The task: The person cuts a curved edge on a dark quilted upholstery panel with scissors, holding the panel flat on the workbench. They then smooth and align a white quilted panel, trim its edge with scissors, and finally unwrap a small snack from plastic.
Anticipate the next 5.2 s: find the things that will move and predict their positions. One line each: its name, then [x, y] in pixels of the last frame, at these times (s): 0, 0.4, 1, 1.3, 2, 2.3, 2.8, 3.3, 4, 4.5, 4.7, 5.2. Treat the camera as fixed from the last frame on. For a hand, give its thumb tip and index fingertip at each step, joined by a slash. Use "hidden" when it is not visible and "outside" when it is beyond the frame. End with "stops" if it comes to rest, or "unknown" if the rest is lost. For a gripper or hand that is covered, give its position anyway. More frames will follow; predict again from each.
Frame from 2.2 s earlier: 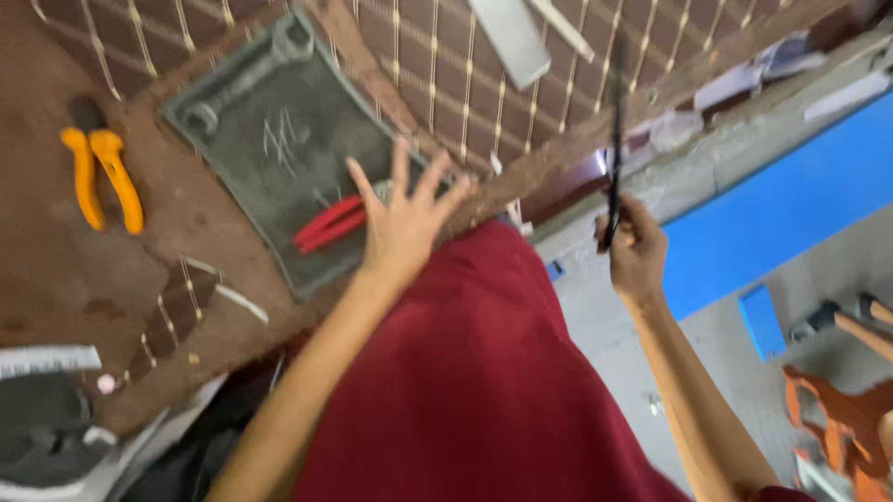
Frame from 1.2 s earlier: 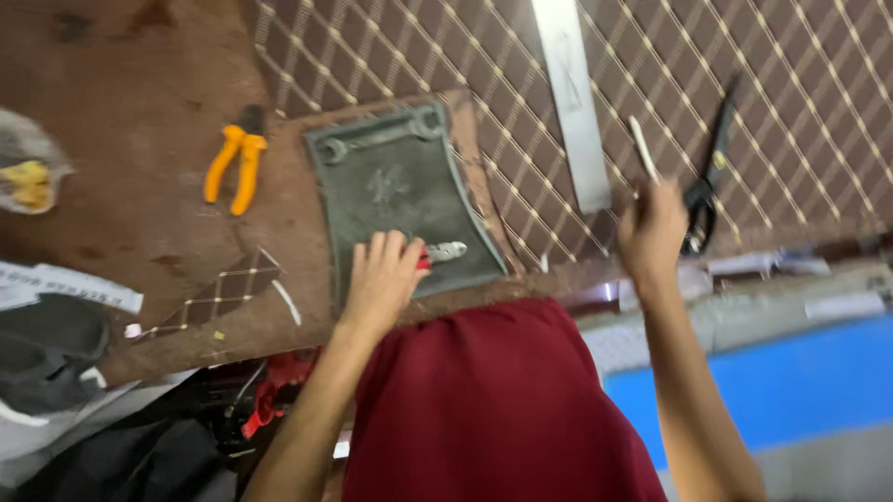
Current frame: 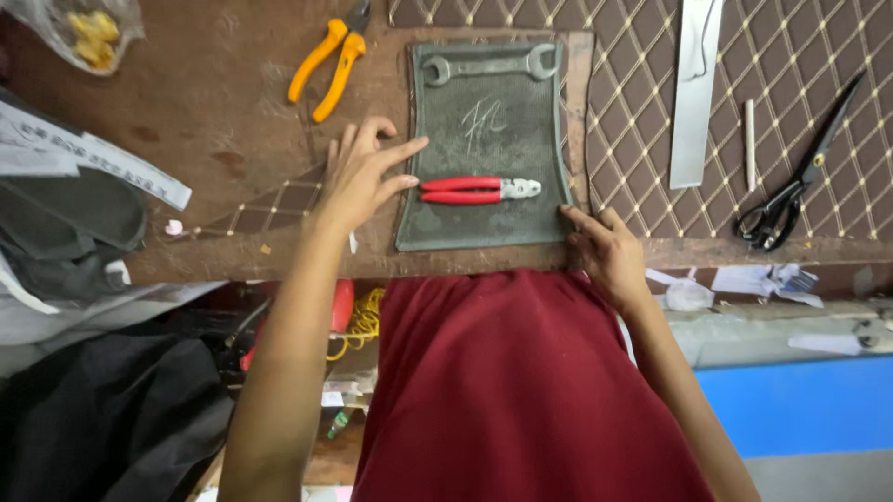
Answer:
black tailor's scissors: [805, 173] [805, 173] [805, 173] [810, 166] [745, 222] [613, 268] [607, 266] [610, 301] [601, 296] [596, 294] [596, 293] [599, 281]
left hand: [415, 186]/[426, 141] [414, 194]/[426, 140] [547, 214]/[546, 139] [552, 229]/[541, 141] [550, 231]/[540, 137] [550, 234]/[542, 138] stops
right hand: [574, 238]/[567, 207] [580, 241]/[567, 208] [749, 220]/[808, 200] [744, 212]/[788, 207] [767, 289]/[723, 281] [642, 324]/[622, 309] [628, 324]/[611, 304] [632, 364]/[612, 350] [613, 361]/[604, 328] [605, 349]/[598, 325] [607, 350]/[599, 324] [606, 333]/[601, 309]

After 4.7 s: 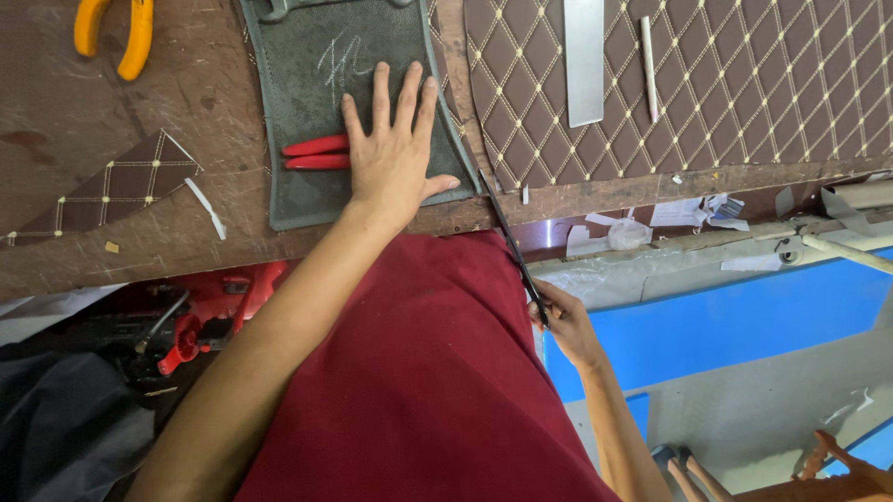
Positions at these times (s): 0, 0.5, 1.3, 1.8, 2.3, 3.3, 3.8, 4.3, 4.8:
black tailor's scissors: [513, 250] [514, 237] [507, 217] [501, 211] [496, 202] [483, 170] [475, 156] [472, 148] [469, 171]
gray chalk-marked template: [356, 95] [356, 95] [356, 95] [356, 95] [356, 95] [358, 99] [357, 96] [357, 96] [354, 120]
left hand: [455, 187]/[427, 79] [455, 187]/[430, 79] [455, 188]/[431, 80] [458, 187]/[431, 79] [458, 188]/[431, 79] [435, 152]/[418, 45] [428, 161]/[418, 50] [408, 93]/outside [409, 124]/[418, 10]
right hand: [530, 307]/[523, 281] [528, 290]/[523, 265] [522, 278]/[516, 257] [516, 268]/[511, 243] [509, 259]/[505, 236] [488, 233]/[484, 232] [480, 220]/[480, 204] [475, 210]/[471, 193] [466, 227]/[466, 215]

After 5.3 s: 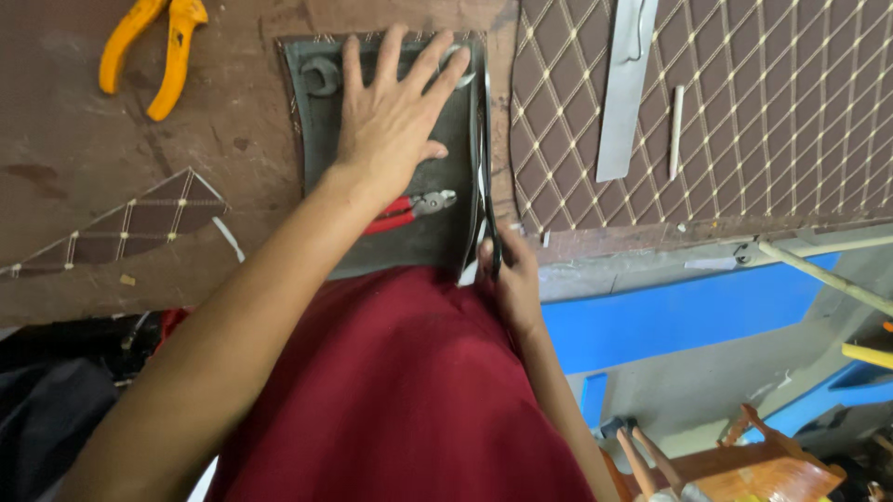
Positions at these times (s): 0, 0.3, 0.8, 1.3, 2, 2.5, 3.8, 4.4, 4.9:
black tailor's scissors: [490, 181] [488, 175] [496, 150] [613, 228] [709, 273] [756, 104] [768, 109] stops
red-handled pliers: [403, 211] [403, 211] [403, 211] [403, 211] [403, 211] [403, 211] [694, 45] [699, 48] hidden
steel open-ended wrench: [370, 71] [370, 71] [370, 71] [370, 71] [370, 71] [370, 71] [387, 54] [289, 4] [180, 73]
gray chalk-marked template: [389, 159] [388, 158] [390, 159] [393, 159] [387, 161] [387, 161] [387, 161] [400, 177] [777, 80]
thin quilted offcut strip: [480, 227] [480, 227] [480, 227] [480, 227] [568, 324] hidden hidden hidden hidden
left hand: [440, 154]/[462, 46] [438, 153]/[461, 46] [440, 153]/[462, 45] [493, 161]/[496, 84] [542, 282]/[577, 260] [468, 236]/[490, 216] [372, 75]/[373, 53] [288, 32]/[281, 4] [303, 144]/[246, 115]
right hand: [483, 243]/[477, 227] [480, 237]/[475, 220] [487, 214]/[483, 200] [579, 272]/[565, 253] [657, 303]/[651, 298] [694, 142]/[720, 132] [665, 88]/[702, 77] [453, 145]/[469, 124] [707, 87]/[716, 81]

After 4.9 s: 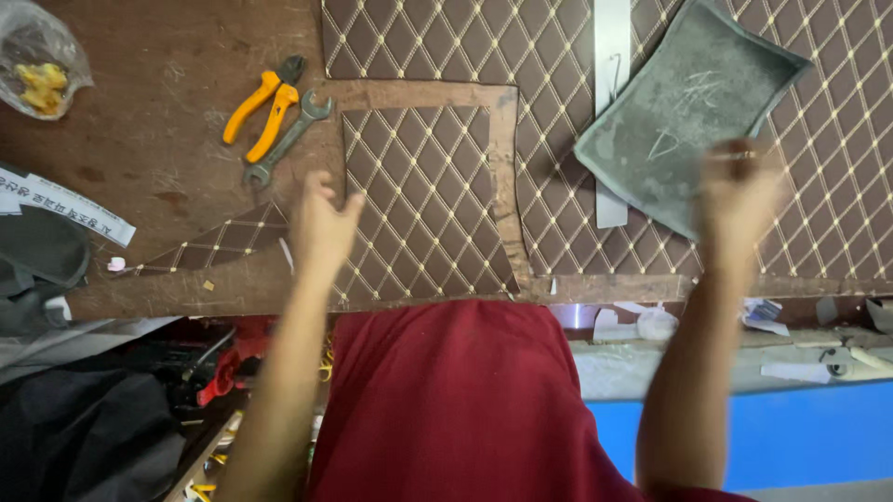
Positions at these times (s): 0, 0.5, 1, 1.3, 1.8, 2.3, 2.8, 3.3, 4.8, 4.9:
brown quilted panel with white backing: [423, 204] [435, 206] [407, 167] [434, 234] [420, 276] [423, 286] [524, 237] [482, 226] [424, 247] [421, 246]
left hand: [360, 198]/[323, 176] [394, 205]/[389, 185] [386, 158]/[394, 147] [425, 226]/[423, 208] [447, 252]/[438, 234] [464, 257]/[438, 245] [354, 274]/[360, 252] [364, 217]/[354, 209] [454, 273]/[452, 233] [455, 272]/[450, 231]
right hand: [701, 158]/[711, 154] [476, 216]/[487, 177] [409, 246]/[413, 175] [471, 223]/[520, 75] [471, 191]/[467, 161] [491, 190]/[491, 170] [697, 125]/[695, 127] [647, 146]/[650, 141] [492, 238]/[497, 224] [493, 240]/[500, 225]

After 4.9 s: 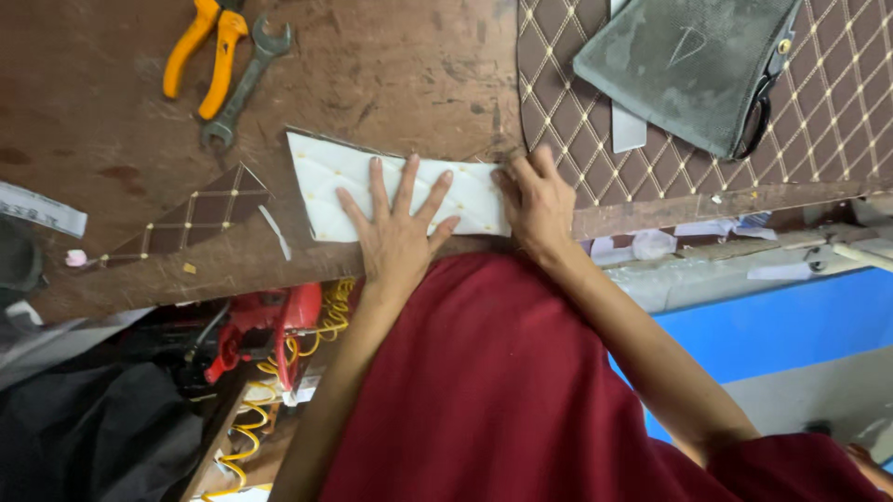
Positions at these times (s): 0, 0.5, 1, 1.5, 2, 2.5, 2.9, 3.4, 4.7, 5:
brown quilted panel with white backing: [416, 195] [410, 197] [411, 189] [418, 189] [411, 185] [414, 187] [410, 187] [409, 185] [404, 186] [371, 172]
left hand: [456, 219]/[446, 174] [431, 229]/[423, 182] [391, 211]/[388, 169] [344, 212]/[326, 216] [368, 207]/[396, 169] [415, 216]/[412, 166] [391, 207]/[367, 148] [393, 207]/[364, 147] [449, 201]/[376, 149] [406, 213]/[374, 122]
right hand: [495, 179]/[502, 161] [465, 219]/[477, 164] [466, 221]/[480, 167] [471, 219]/[484, 165] [458, 220]/[485, 160] [487, 230]/[515, 168] [491, 229]/[517, 167] [496, 231]/[515, 165] [498, 205]/[507, 177] [455, 240]/[459, 230]

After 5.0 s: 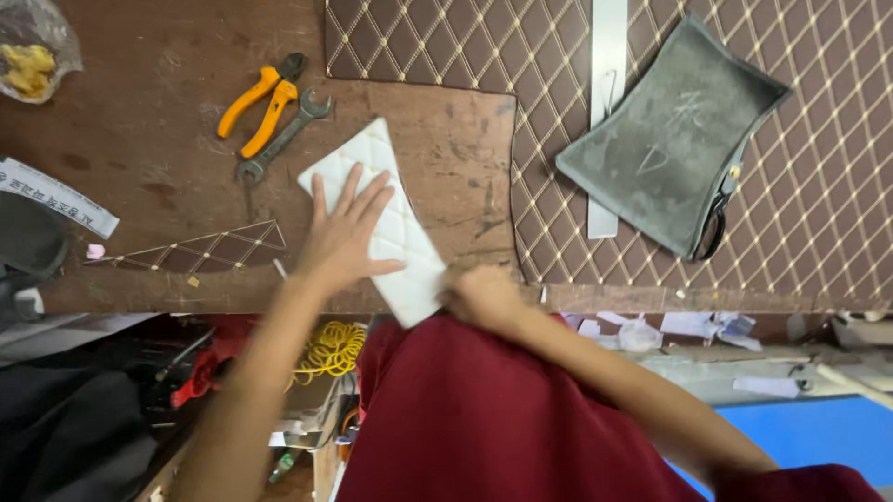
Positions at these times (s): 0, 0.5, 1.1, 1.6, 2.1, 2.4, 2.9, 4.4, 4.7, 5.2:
brown quilted panel with white backing: [377, 226] [358, 218] [355, 238] [357, 241] [374, 230] [379, 226] [363, 237] stops
left hand: [401, 267]/[388, 185] [418, 198]/[401, 159] [425, 233]/[431, 206] [429, 228]/[430, 202] [381, 300]/[356, 271] [384, 297]/[364, 272] [387, 295]/[365, 275] [445, 217]/[421, 172] stops
right hand: [441, 298]/[447, 290] [385, 316]/[389, 305] [452, 207]/[450, 184] [442, 197]/[428, 179] [443, 188]/[436, 168] [448, 184]/[437, 158] [409, 230]/[386, 193] [465, 186]/[462, 180] stops

